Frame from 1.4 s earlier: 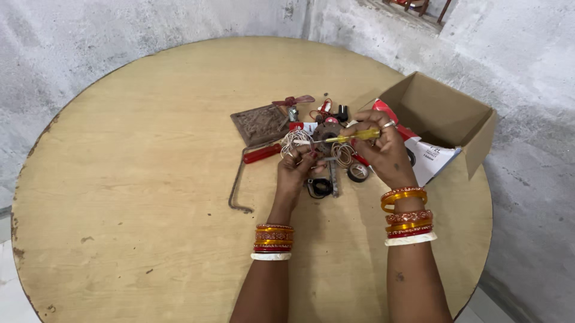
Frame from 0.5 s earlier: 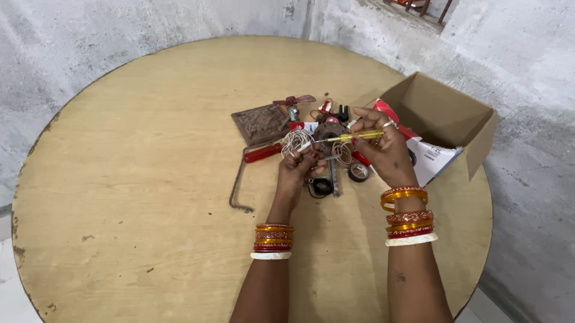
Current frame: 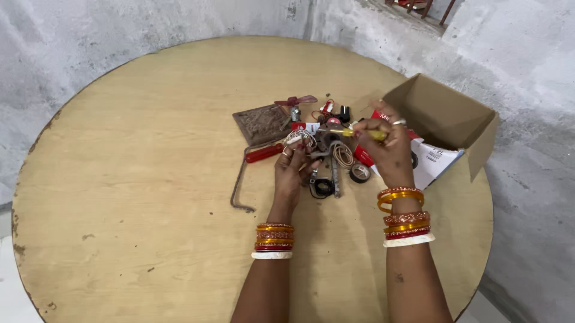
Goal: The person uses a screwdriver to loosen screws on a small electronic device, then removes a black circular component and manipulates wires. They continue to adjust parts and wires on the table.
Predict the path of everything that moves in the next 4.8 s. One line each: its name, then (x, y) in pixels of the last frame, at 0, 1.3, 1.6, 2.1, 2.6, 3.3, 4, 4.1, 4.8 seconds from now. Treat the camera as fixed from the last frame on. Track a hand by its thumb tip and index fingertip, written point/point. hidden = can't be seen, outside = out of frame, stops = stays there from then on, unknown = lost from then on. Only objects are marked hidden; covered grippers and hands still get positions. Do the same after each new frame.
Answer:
yellow screwdriver: (358, 134) (330, 158) (329, 154) (334, 158) (339, 161) (331, 156) (353, 140) (361, 137) (401, 137)
small white electrical connector: (294, 139) (310, 143) (313, 137) (317, 129) (321, 121) hidden hidden hidden hidden
left hand: (301, 148)/(306, 142) (307, 150)/(310, 143) (304, 148)/(310, 143) (309, 152)/(310, 143) (312, 155)/(313, 147) (312, 155)/(313, 149) (316, 154)/(320, 144) stops
right hand: (361, 132)/(371, 104) (319, 160)/(319, 150) (324, 157)/(321, 147) (326, 157)/(321, 147) (341, 147)/(330, 143) (327, 161)/(321, 154) (341, 144)/(340, 137) (347, 137)/(347, 131) (401, 119)/(413, 107)

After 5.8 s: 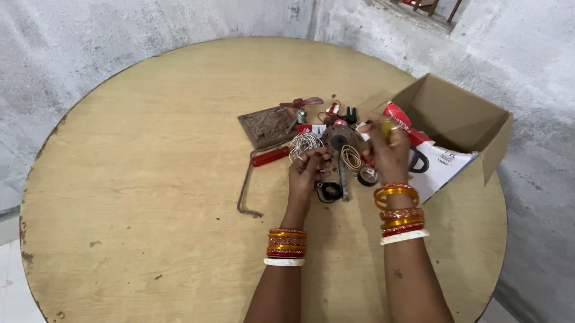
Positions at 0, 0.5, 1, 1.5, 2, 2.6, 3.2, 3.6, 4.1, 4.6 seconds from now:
yellow screwdriver: (386, 132) (371, 159) (356, 184) stops
beige wire coil: (350, 157) (348, 151) (348, 153) (348, 157) (323, 162) (306, 161) (297, 161) (302, 163) stops
black tape roll: (367, 176) (367, 176) (367, 176) (367, 176) (367, 176) (367, 175) (367, 175) (354, 168) (348, 148) (434, 112)
left hand: (317, 154)/(325, 151) (315, 155)/(322, 151) (315, 156)/(322, 152) (311, 156)/(317, 153) (321, 159)/(317, 152) (300, 162)/(297, 153) (316, 157)/(317, 149) (327, 162)/(328, 156) (331, 164)/(332, 154) (333, 168)/(337, 162)
right hand: (371, 128)/(371, 117) (343, 160)/(337, 155) (350, 153)/(353, 145) (350, 154)/(353, 145) (331, 157)/(329, 150) (358, 157)/(356, 153) (371, 169)/(371, 164) (351, 167)/(352, 164) (355, 149)/(353, 137) (431, 119)/(443, 108)

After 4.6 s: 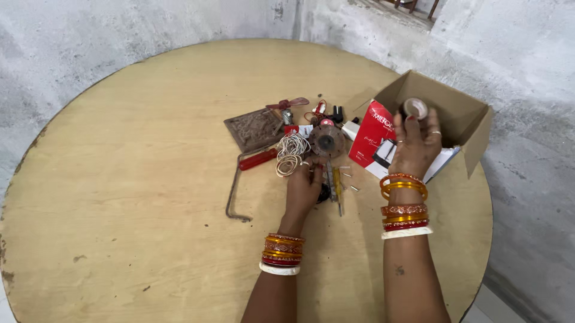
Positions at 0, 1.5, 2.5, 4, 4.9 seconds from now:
small metal pin: hidden hidden hidden (329, 163) (409, 125)
left hand: (319, 168)/(323, 162) (324, 169)/(327, 165) (323, 169)/(326, 166) (322, 168)/(326, 162) (386, 181)/(380, 139)
right hand: (412, 116)/(423, 105) (344, 168)/(343, 162) (411, 109)/(415, 107) (336, 170)/(333, 165) (409, 131)/(412, 119)

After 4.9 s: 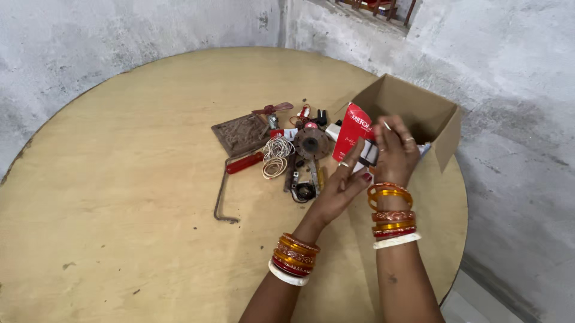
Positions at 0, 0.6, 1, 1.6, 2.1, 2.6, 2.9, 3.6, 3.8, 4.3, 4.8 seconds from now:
left hand: (367, 181)/(359, 141) (328, 172)/(325, 148) (316, 170)/(315, 153) (316, 170)/(318, 155) (316, 169)/(319, 156) (317, 171)/(320, 158) (314, 168)/(321, 158) (309, 166)/(317, 161) (305, 165)/(314, 159) (301, 163)/(310, 155) (300, 163)/(310, 155)
right hand: (388, 132)/(391, 121) (393, 106)/(404, 106) (342, 150)/(337, 150) (334, 192)/(334, 188) (332, 191)/(334, 190) (333, 177)/(326, 171) (345, 154)/(343, 145) (383, 108)/(388, 100) (358, 130)/(359, 129) (329, 187)/(331, 183) (326, 186)/(327, 183)

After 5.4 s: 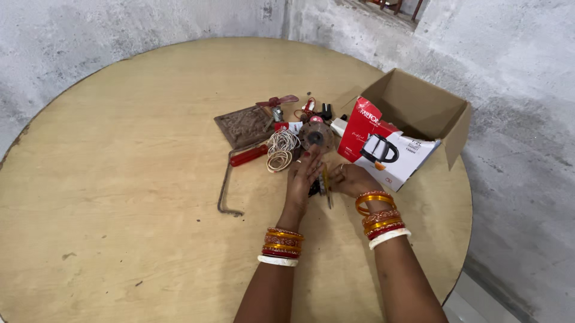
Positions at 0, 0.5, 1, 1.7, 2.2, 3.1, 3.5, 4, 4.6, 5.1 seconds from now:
left hand: (306, 155)/(315, 147) (305, 155)/(314, 147) (307, 155)/(317, 148) (301, 154)/(309, 147) stops
right hand: (330, 188)/(332, 182) (331, 183)/(332, 177) (335, 164)/(340, 164) (398, 105)/(404, 104) (321, 158)/(317, 151) (324, 173)/(325, 169) (323, 170)/(328, 165) (330, 156)/(333, 157) (394, 103)/(402, 95) (369, 118)/(376, 104)

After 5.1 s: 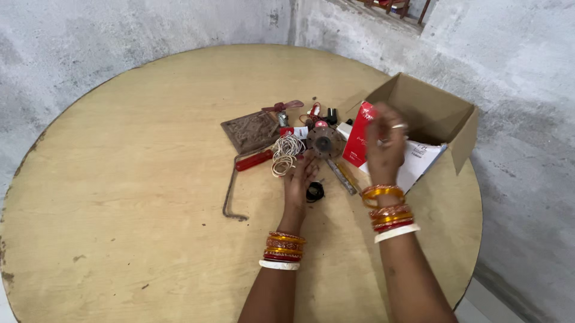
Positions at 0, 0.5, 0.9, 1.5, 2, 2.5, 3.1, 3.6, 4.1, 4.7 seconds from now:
small metal pin: hidden hidden hidden hidden hidden (312, 165) hidden hidden (317, 161) (329, 152)
left hand: (300, 160)/(310, 154) (303, 162)/(305, 152) (308, 166)/(308, 160) (307, 167)/(311, 162) (314, 170)/(315, 164) (314, 172)/(313, 165) (318, 171)/(317, 161) (318, 171)/(317, 161) (318, 167)/(313, 157) (310, 164)/(312, 159)
right hand: (372, 123)/(378, 109) (322, 183)/(319, 175) (321, 174)/(324, 171) (322, 185)/(323, 183) (322, 172)/(323, 173) (324, 168)/(318, 162) (399, 120)/(400, 111) (399, 105)/(402, 98) (332, 140)/(332, 137) (334, 143)/(331, 138)

